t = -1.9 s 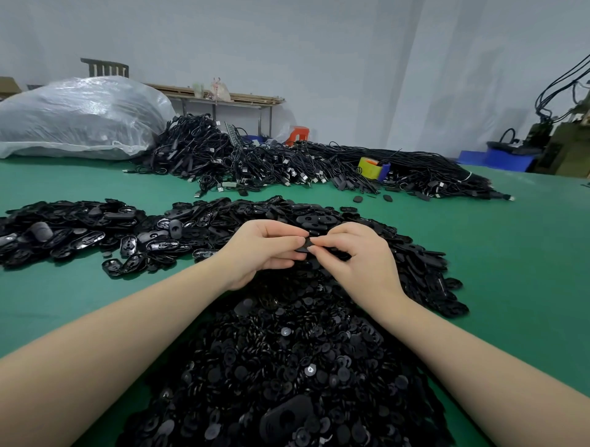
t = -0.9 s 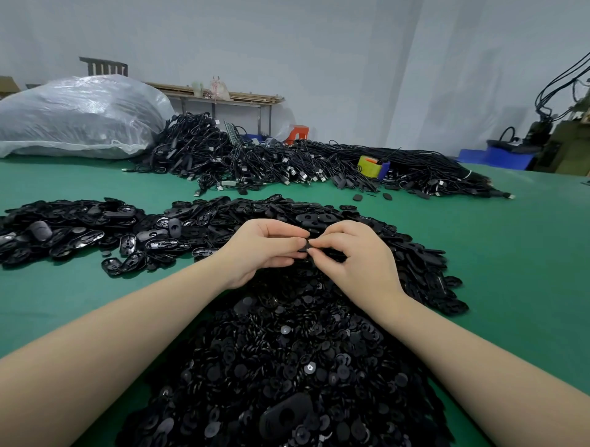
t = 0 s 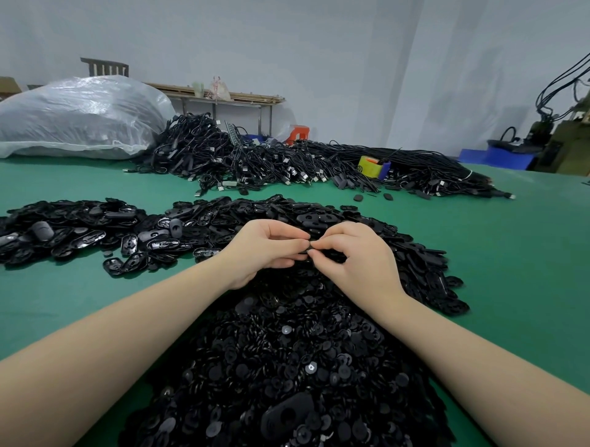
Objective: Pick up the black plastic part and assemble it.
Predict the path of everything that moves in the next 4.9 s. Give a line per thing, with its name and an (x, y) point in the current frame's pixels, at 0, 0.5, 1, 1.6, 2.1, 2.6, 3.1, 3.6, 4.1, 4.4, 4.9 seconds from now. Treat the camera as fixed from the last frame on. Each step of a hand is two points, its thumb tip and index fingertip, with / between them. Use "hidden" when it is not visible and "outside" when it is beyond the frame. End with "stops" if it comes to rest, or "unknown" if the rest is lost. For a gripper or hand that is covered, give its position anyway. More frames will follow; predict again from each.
left hand: (308, 243)/(311, 237) (306, 242)/(311, 235) (302, 236)/(308, 229) (302, 241)/(307, 232) (303, 248)/(308, 236) (304, 252)/(315, 243) stops
right hand: (312, 252)/(312, 246) (312, 247)/(310, 241) (314, 246)/(309, 234) (311, 250)/(305, 234) (311, 247)/(307, 240) (311, 253)/(307, 246) stops

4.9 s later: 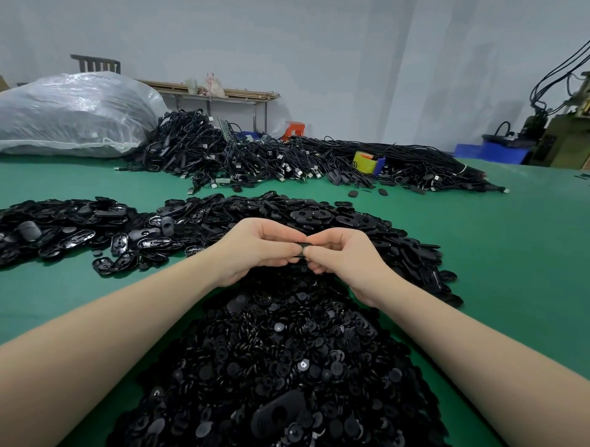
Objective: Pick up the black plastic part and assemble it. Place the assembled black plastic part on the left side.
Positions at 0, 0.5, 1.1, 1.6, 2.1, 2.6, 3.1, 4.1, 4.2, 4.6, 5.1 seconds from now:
black oval plastic shell: (303, 250) (304, 247) (301, 230) hidden hidden hidden hidden hidden hidden hidden hidden
black oval plastic shell: hidden hidden hidden hidden hidden hidden (293, 230) (274, 218) (288, 229) (272, 217) (282, 219)
left hand: (301, 252)/(310, 241) (302, 249)/(308, 236) (303, 236)/(307, 227) (115, 178)/(133, 168) (220, 197)/(225, 190) (242, 243)/(240, 226) (300, 234)/(304, 227) (279, 220)/(287, 203) (290, 231)/(301, 214) (277, 218)/(285, 199) (287, 220)/(294, 203)
right hand: (304, 252)/(301, 244) (307, 246)/(301, 242) (351, 199)/(335, 206) (338, 210)/(321, 225) (329, 218)/(316, 235) (327, 221)/(314, 237) (274, 292)/(270, 284) (263, 315)/(262, 300) (264, 306)/(263, 297) (274, 277)/(273, 273) (266, 311)/(267, 310)

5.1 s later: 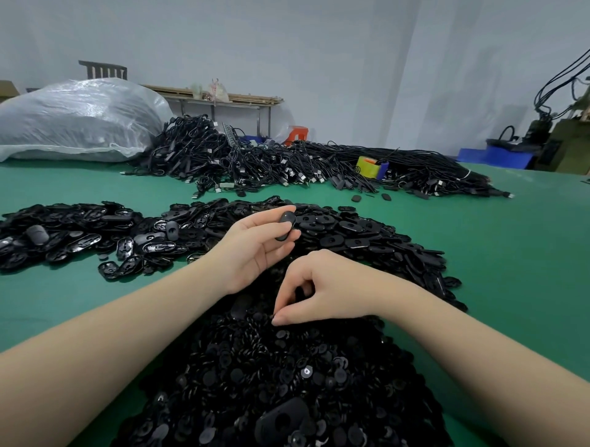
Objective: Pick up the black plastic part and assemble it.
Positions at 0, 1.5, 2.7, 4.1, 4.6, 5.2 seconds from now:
black oval plastic shell: (286, 224) (290, 226) (305, 237) stops
small round black button: hidden (322, 232) (311, 234) (308, 241) (306, 241) hidden
left hand: (291, 225)/(298, 208) (297, 237)/(294, 218) (298, 240)/(307, 231) (306, 236)/(313, 239) (302, 237)/(309, 231) (303, 242)/(307, 234)
right hand: (270, 317)/(270, 315) (322, 232)/(321, 231) (315, 239)/(309, 225) (309, 243)/(306, 236) stops

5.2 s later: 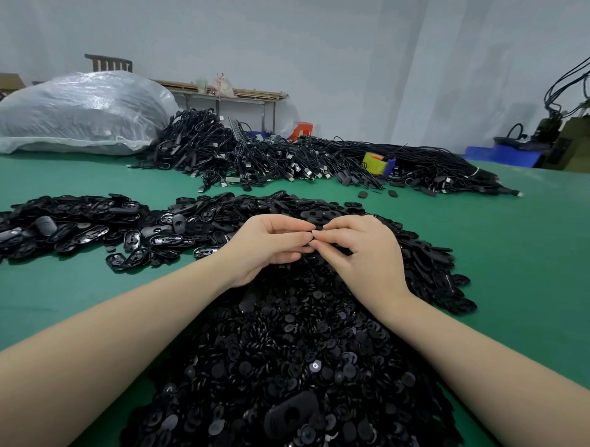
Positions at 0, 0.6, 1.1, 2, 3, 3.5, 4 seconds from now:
black oval plastic shell: (313, 236) (310, 238) (312, 237) (314, 244) (311, 247) (315, 227) (309, 222)
left hand: (311, 237)/(315, 228) (309, 237)/(317, 229) (306, 240)/(316, 227) (309, 243)/(320, 235) (309, 248)/(321, 239) (314, 230)/(314, 220) (306, 223)/(312, 214)
right hand: (317, 239)/(314, 234) (314, 240)/(309, 236) (311, 241)/(311, 227) (313, 243)/(311, 235) (312, 245)/(310, 239) (363, 197)/(339, 207) (354, 209)/(335, 226)

